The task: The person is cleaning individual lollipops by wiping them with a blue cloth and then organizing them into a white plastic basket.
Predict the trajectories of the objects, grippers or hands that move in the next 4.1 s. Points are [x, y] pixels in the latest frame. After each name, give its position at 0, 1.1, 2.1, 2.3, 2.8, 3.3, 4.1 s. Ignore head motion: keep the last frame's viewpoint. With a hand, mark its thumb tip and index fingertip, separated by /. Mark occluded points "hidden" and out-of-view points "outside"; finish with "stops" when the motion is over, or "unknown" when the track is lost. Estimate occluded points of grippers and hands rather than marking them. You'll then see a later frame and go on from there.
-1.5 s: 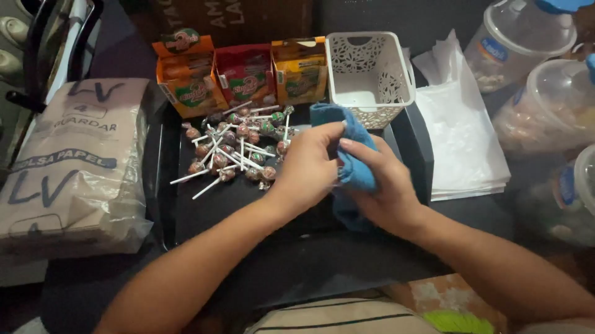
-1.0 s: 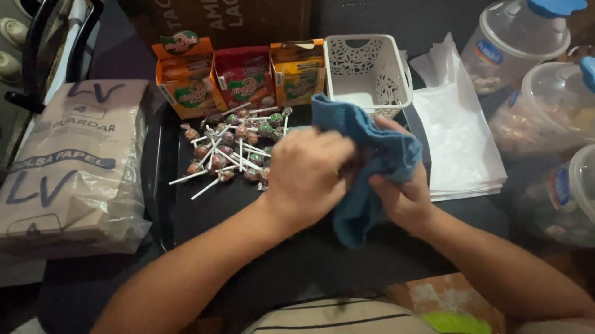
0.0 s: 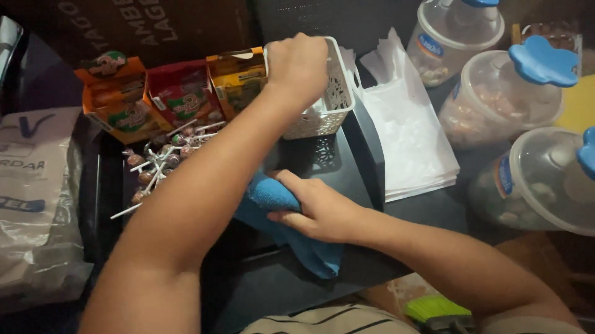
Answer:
blue cloth: [284, 218] [307, 157] [303, 183] [305, 185] [277, 220] [278, 214] [283, 179]
green lollipop: hidden [279, 163] [289, 149] [293, 155] [331, 85] [319, 107] [319, 107]
left hand: [309, 68]/[317, 69] [275, 165]/[285, 168] [281, 163]/[278, 146] [293, 172]/[284, 156] [323, 91]/[335, 82] [259, 78]/[270, 82] [277, 165]/[285, 161]
right hand: [270, 216]/[266, 189] [316, 169]/[325, 136] [303, 189]/[307, 136] [300, 192]/[301, 142] [288, 219]/[271, 199] [278, 212]/[267, 193] [271, 208]/[269, 158]

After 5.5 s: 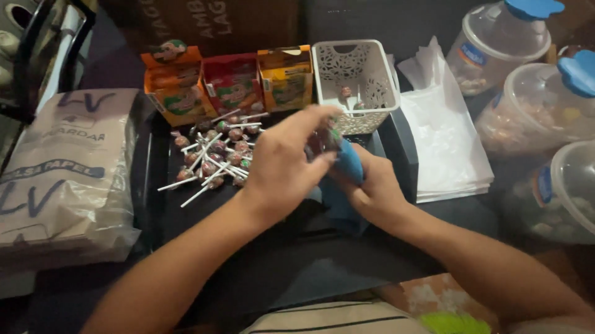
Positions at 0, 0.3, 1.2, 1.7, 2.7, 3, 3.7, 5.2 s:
blue cloth: [346, 176] [323, 184] [338, 170] [340, 170] [342, 169] [340, 179] [329, 185] [343, 173]
dark green lollipop: [329, 139] [353, 20] [324, 91] [324, 91] [324, 91] [324, 91] hidden hidden
brown lollipop: hidden hidden hidden hidden [331, 173] [330, 150] [327, 91] [327, 91]
left hand: [332, 156]/[338, 113] [360, 35]/[356, 9] [220, 126]/[223, 133] [223, 125]/[223, 120] [319, 170]/[319, 169] [329, 166]/[339, 137] [306, 51]/[311, 54] [328, 166]/[335, 139]
right hand: [327, 165]/[333, 166] [323, 191]/[322, 188] [332, 157]/[338, 147] [333, 155]/[342, 142] [340, 186]/[351, 130] [334, 181]/[347, 116] [324, 183]/[324, 149] [336, 178]/[368, 107]

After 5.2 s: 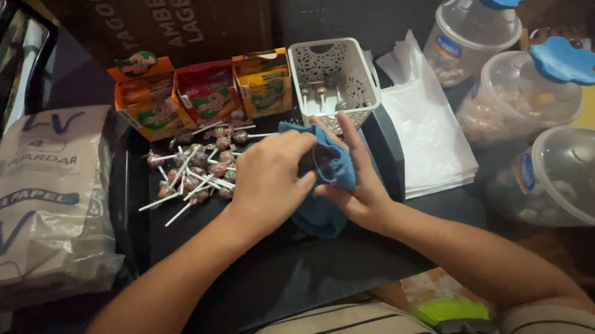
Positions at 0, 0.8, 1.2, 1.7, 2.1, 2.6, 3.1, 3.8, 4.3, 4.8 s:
blue cloth: [325, 181] [307, 201] [317, 182] [326, 163] [330, 178] [314, 203] [317, 207] [328, 181] [324, 191] [317, 203]
reddish lollipop: [316, 160] [339, 108] [333, 110] [333, 110] [333, 110] [333, 110] hidden hidden hidden hidden
pink-red lollipop: hidden hidden hidden [306, 150] [330, 161] [295, 50] [329, 92] [329, 92] [329, 92] hidden
wrapped lollipop: hidden hidden hidden hidden hidden hidden hidden [306, 175] [314, 160] [322, 92]
left hand: [311, 174]/[316, 146] [325, 88]/[351, 92] [244, 131]/[243, 137] [304, 137]/[303, 142] [317, 175]/[316, 177] [302, 71]/[298, 52] [306, 78]/[307, 73] [325, 185]/[324, 180] [319, 150]/[315, 145] [335, 97]/[303, 82]
right hand: [319, 186]/[345, 112] [309, 194]/[296, 176] [320, 171]/[311, 142] [334, 193]/[342, 130] [322, 186]/[327, 136] [306, 202]/[300, 162] [309, 202]/[302, 174] [334, 216]/[309, 170] [317, 185]/[323, 135] [320, 207]/[303, 178]

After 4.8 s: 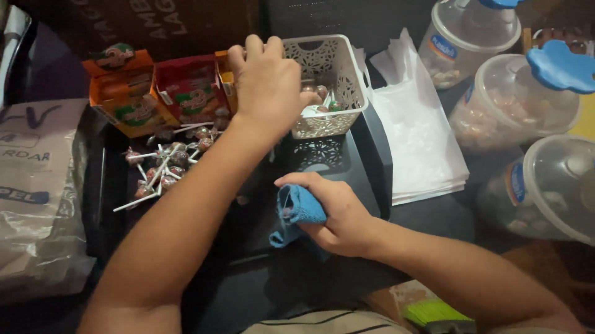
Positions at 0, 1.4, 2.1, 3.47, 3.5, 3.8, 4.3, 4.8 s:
blue cloth: [296, 210] [328, 178] [306, 197] [296, 176] [297, 174] [287, 179] [299, 189] [305, 205]
dark wrapped lollipop: hidden hidden hidden hidden hidden [276, 148] [285, 167] hidden
left hand: [322, 97]/[290, 80] [306, 205]/[309, 200] [287, 181]/[290, 160] [208, 143]/[202, 136] [212, 147]/[202, 136] [273, 179]/[278, 166] [287, 171]/[295, 157] [300, 170]/[305, 160]
right hand: [299, 214]/[281, 183] [330, 186]/[327, 134] [298, 192]/[300, 127] [312, 171]/[315, 130] [313, 170]/[317, 131] [325, 239]/[303, 146] [309, 168]/[301, 136] [288, 217]/[301, 132]

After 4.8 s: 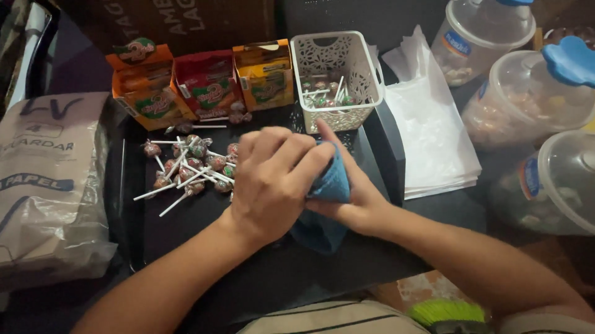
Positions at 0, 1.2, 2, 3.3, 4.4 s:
blue cloth: [325, 193] [324, 203] [334, 147] [305, 180] [298, 181]
brown wrapped lollipop: [237, 108] hidden hidden [300, 106] hidden
dark brown lollipop: [236, 118] [236, 118] [236, 118] hidden [244, 128]
left hand: [324, 157]/[329, 148] [339, 74]/[317, 56] [244, 140]/[235, 139] [294, 104]/[293, 84] [228, 124]/[229, 128]
right hand: [308, 204]/[322, 123] [311, 197]/[306, 182] [353, 149]/[348, 135] [315, 192]/[303, 142] [318, 183]/[313, 147]

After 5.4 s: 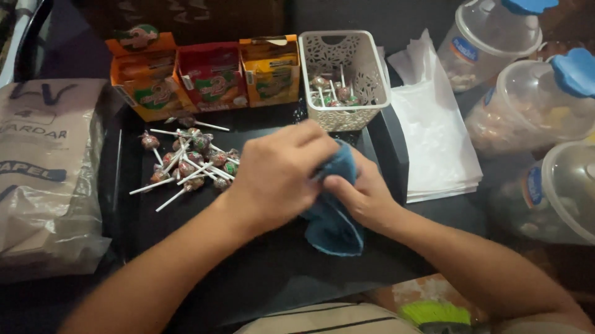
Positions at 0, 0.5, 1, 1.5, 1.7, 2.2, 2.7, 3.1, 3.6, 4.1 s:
blue cloth: [335, 199] [325, 208] [328, 179] [338, 166] [328, 181] [335, 191] [323, 212] [330, 211] [334, 175] [330, 156]
dark brown lollipop: [302, 82] [332, 59] hidden hidden hidden hidden hidden hidden hidden hidden
dark purple lollipop: [188, 122] [199, 123] [206, 124] [260, 102] [324, 156] [327, 111] [331, 60] [356, 90] hidden hidden
lollipop with white stick: hidden hidden hidden hidden [204, 133] [204, 133] [204, 133] [204, 133] [214, 140] [276, 110]
left hand: [326, 173]/[331, 159] [342, 49]/[339, 38] [183, 113]/[198, 109] [268, 126]/[269, 122] [341, 159]/[329, 162] [334, 154]/[330, 154] [333, 75]/[331, 41] [333, 88]/[361, 83] [192, 137]/[213, 133] [288, 134]/[282, 126]
right hand: [329, 177]/[333, 173] [309, 184]/[316, 189] [325, 163]/[327, 145] [351, 176]/[367, 136] [321, 187]/[337, 149] [354, 176]/[368, 114] [316, 174]/[308, 166] [321, 177]/[309, 166] [333, 169]/[341, 128] [343, 176]/[359, 131]

